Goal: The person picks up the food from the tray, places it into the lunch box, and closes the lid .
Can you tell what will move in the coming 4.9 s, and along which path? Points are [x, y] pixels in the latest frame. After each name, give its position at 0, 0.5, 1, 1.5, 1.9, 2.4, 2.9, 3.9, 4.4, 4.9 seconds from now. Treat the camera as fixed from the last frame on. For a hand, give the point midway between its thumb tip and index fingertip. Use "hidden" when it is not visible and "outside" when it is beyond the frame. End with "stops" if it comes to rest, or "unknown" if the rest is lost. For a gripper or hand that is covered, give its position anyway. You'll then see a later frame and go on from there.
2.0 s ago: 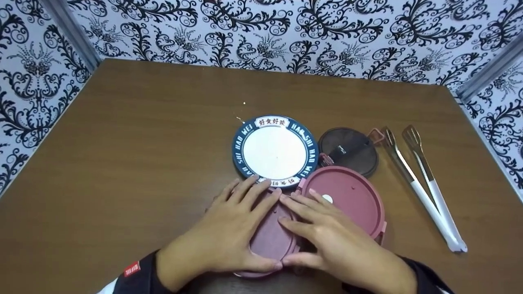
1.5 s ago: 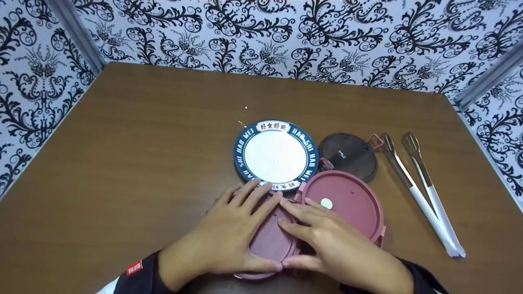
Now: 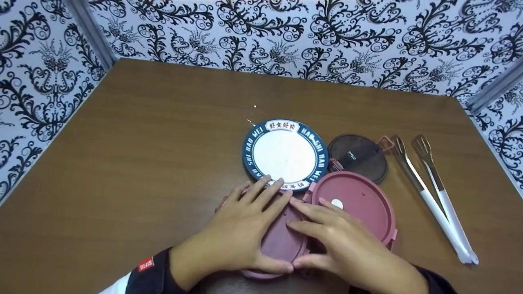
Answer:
pink lunch box tier with side tabs: [355, 208] [355, 208] [355, 208] [355, 208] [355, 208] [355, 208] [357, 217] [357, 209] [367, 200] [369, 202]
right hand: [290, 244] [291, 243] [291, 243] [293, 244] [339, 205] [362, 187] [354, 182] [358, 178] [375, 165] [375, 165]

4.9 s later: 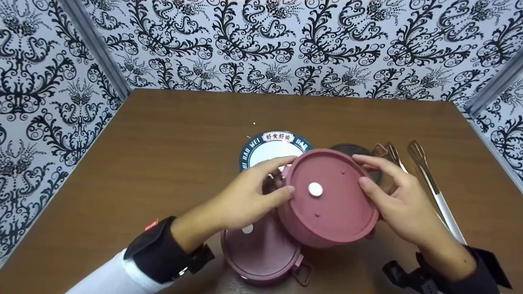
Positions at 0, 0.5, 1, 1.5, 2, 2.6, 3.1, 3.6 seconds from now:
pink lunch box tier with side tabs: [330, 198] [282, 217] [258, 220] [256, 220] [267, 220] [284, 218] [285, 207] [278, 211]
pink lunch box tier with latches: [261, 247] [261, 247] [261, 247] [261, 247] [267, 277] [282, 268] [286, 261] [287, 264]
left hand: [297, 174] [255, 184] [237, 190] [239, 193] [247, 197] [259, 196] [269, 193] [269, 192]
right hand: [357, 170] [320, 210] [304, 228] [296, 236] [308, 221] [328, 201] [336, 194] [331, 200]

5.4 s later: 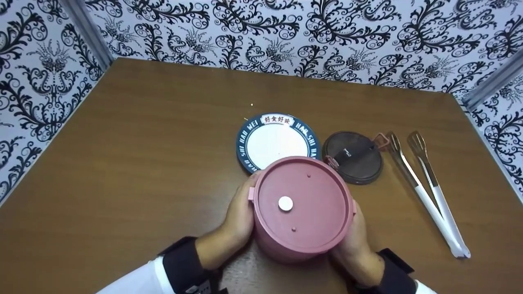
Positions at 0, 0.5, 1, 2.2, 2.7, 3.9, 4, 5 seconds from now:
dark transparent lid with handle: [352, 157] [352, 157] [352, 157] [352, 157] [351, 163] [364, 157] [365, 155] [335, 212]

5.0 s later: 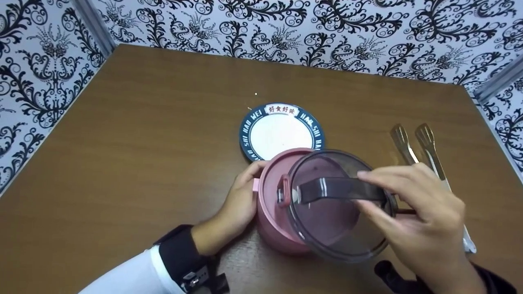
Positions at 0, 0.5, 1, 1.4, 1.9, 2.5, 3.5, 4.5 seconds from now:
dark transparent lid with handle: [340, 204] [327, 204] [326, 204] [324, 198] [316, 194] [308, 193] stops
left hand: [274, 173] [261, 162] [289, 187] [279, 178] [271, 176] [260, 167] [277, 157] [273, 156]
right hand: [363, 189] [346, 190] [345, 190] [350, 182] [347, 184] [337, 181] [347, 168] [357, 168]

